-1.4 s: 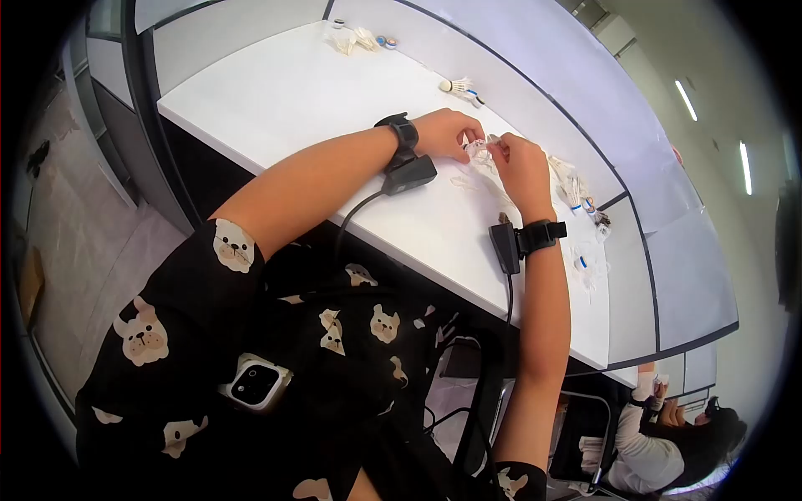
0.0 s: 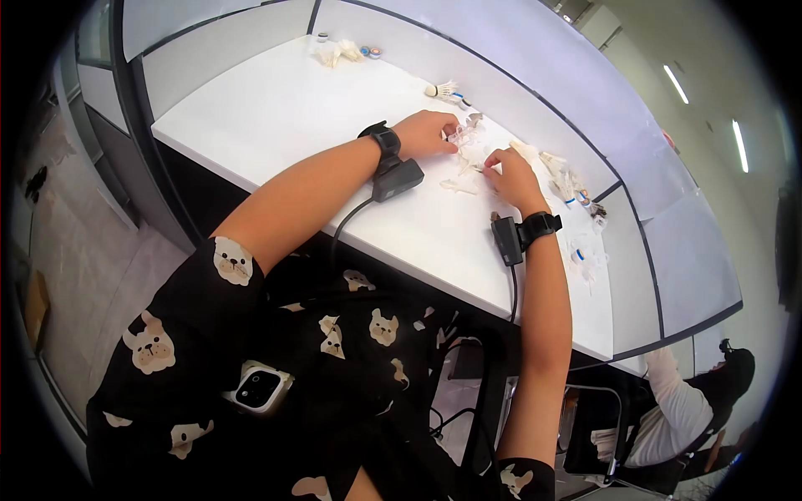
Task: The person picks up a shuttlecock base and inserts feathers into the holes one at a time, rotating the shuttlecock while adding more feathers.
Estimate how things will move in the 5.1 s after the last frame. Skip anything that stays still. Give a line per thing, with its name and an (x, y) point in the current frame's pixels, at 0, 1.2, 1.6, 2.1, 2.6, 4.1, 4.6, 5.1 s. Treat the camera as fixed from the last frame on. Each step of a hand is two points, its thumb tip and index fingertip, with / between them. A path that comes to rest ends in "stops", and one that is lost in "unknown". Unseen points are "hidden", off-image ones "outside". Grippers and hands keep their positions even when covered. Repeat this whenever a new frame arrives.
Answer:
white feather: (480, 167) (503, 130) (495, 126) (495, 128) (491, 134) stops
right hand: (486, 172)/(489, 167) (510, 137)/(508, 133) (508, 134)/(506, 129) (506, 134)/(505, 129) (508, 139)/(502, 132) (505, 140)/(503, 132) stops

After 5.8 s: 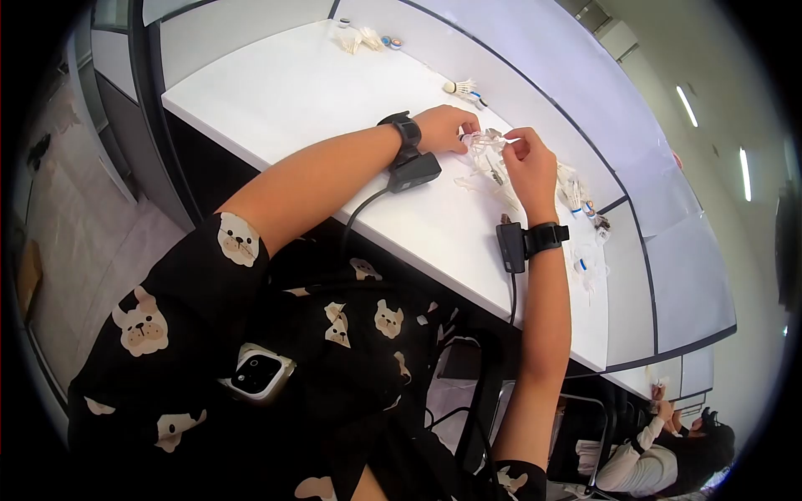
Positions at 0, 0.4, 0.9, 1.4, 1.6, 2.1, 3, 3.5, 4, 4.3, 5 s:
partly feathered shuttlecock base: (476, 139) (477, 138) (478, 139) (478, 140) (478, 141) (478, 140) (473, 126) (475, 116) (468, 127) stops
left hand: (463, 153)/(473, 138) (463, 152)/(473, 137) (463, 152)/(473, 138) (463, 153)/(474, 137) (463, 152)/(474, 137) (463, 153)/(472, 138) (470, 140)/(470, 124) (481, 135)/(469, 124) (472, 142)/(466, 129) stops
right hand: (509, 149)/(508, 139) (510, 149)/(509, 140) (509, 149)/(509, 140) (510, 150)/(509, 141) (510, 150)/(508, 141) (508, 150)/(506, 140) (518, 149)/(518, 151) (522, 165)/(522, 164) (520, 182)/(524, 172) (518, 186)/(523, 174) (500, 211)/(504, 184)

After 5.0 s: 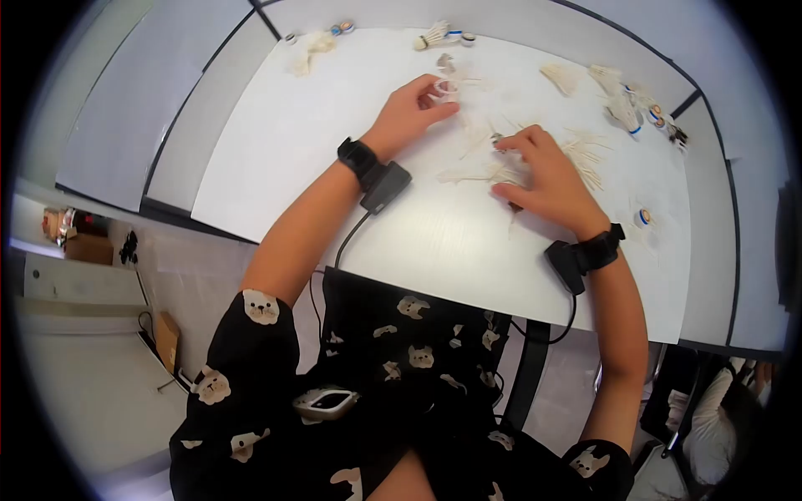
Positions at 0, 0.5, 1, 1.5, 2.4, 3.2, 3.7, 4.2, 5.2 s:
partly feathered shuttlecock base: (444, 90) (443, 89) (450, 92) (450, 89) (448, 94) (460, 104) (469, 113) (479, 122) (482, 130)
white feather: hidden hidden hidden (507, 154) (508, 151) (514, 143) (526, 137) (519, 134) (515, 139)
left hand: (458, 111)/(447, 96) (456, 106)/(449, 93) (461, 112)/(453, 97) (461, 109)/(451, 96) (462, 112)/(453, 101) (465, 125)/(460, 105) (464, 130)/(466, 106) (470, 138)/(473, 114) (470, 141)/(481, 121)
right hand: (505, 190)/(505, 150) (507, 183)/(507, 165) (505, 172)/(511, 164) (509, 162)/(517, 157) (512, 157)/(516, 151) (522, 149)/(522, 148) (532, 144)/(532, 125) (525, 143)/(526, 122) (519, 145)/(522, 120)

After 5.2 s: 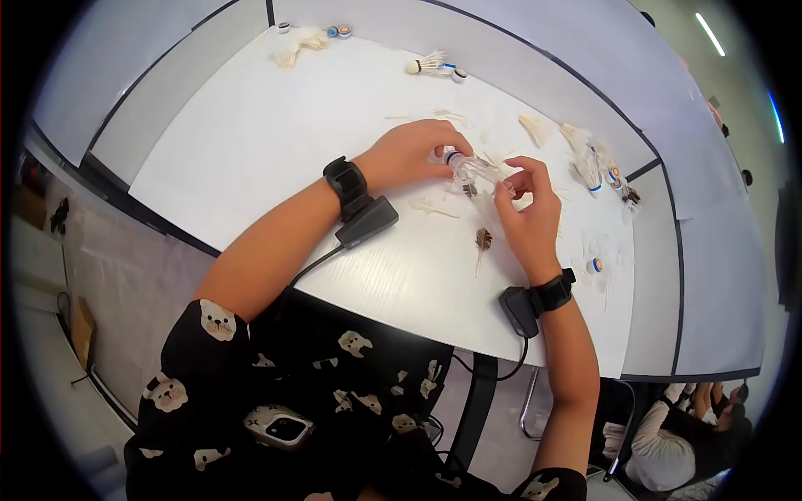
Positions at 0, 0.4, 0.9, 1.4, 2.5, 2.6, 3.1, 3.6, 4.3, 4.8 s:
partly feathered shuttlecock base: (465, 165) (468, 171) (470, 172) (470, 174) (459, 130) (458, 130) (459, 138) (459, 152) (460, 158) (460, 160)
white feather: hidden hidden hidden hidden (517, 189) (520, 190) (522, 177) (523, 164) (492, 175) (488, 175)
left hand: (451, 175)/(465, 157) (456, 179)/(468, 162) (452, 179)/(471, 164) (456, 182)/(473, 166) (458, 152)/(449, 133) (457, 153)/(449, 135) (454, 159)/(451, 138) (447, 171)/(453, 148) (449, 178)/(454, 155) (449, 179)/(455, 154)
right hand: (500, 187)/(509, 164) (496, 187)/(509, 163) (496, 189)/(510, 162) (495, 189)/(504, 162) (526, 202)/(526, 181) (526, 200)/(525, 187) (525, 181)/(528, 176) (522, 177)/(532, 142) (506, 186)/(509, 180) (503, 185)/(505, 181)

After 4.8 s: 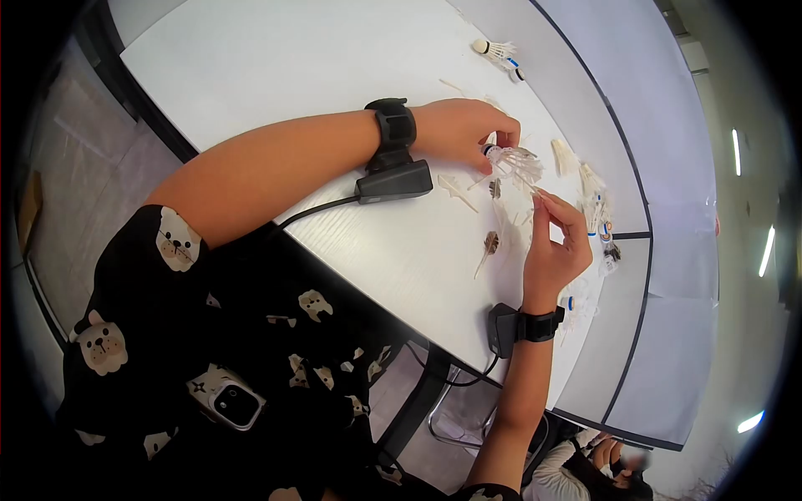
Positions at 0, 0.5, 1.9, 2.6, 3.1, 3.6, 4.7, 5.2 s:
white feather: (530, 187) (531, 187) (521, 188) (520, 188) (516, 188) (545, 192) (536, 196) (549, 190)
right hand: (539, 202)/(544, 201) (539, 202)/(546, 199) (527, 201)/(533, 198) (526, 202)/(531, 200) (522, 204)/(527, 197) (547, 200)/(558, 193) (533, 208)/(544, 185) (554, 202)/(555, 186)

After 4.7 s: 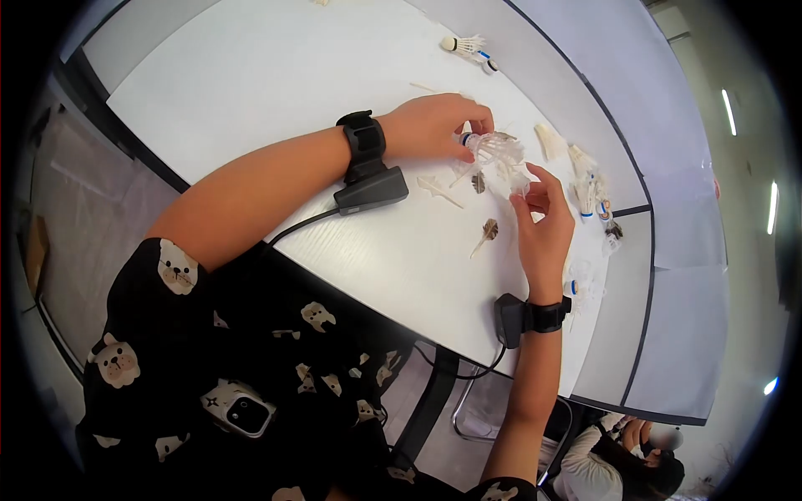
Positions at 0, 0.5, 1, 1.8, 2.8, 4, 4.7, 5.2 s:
white feather: (520, 184) (531, 177) (524, 187) (512, 181) (514, 178) (502, 182) stops
right hand: (519, 196)/(527, 172) (539, 188)/(537, 172) (526, 196)/(537, 192) (518, 192)/(527, 196) (524, 188)/(526, 188) (506, 192)/(510, 193) stops

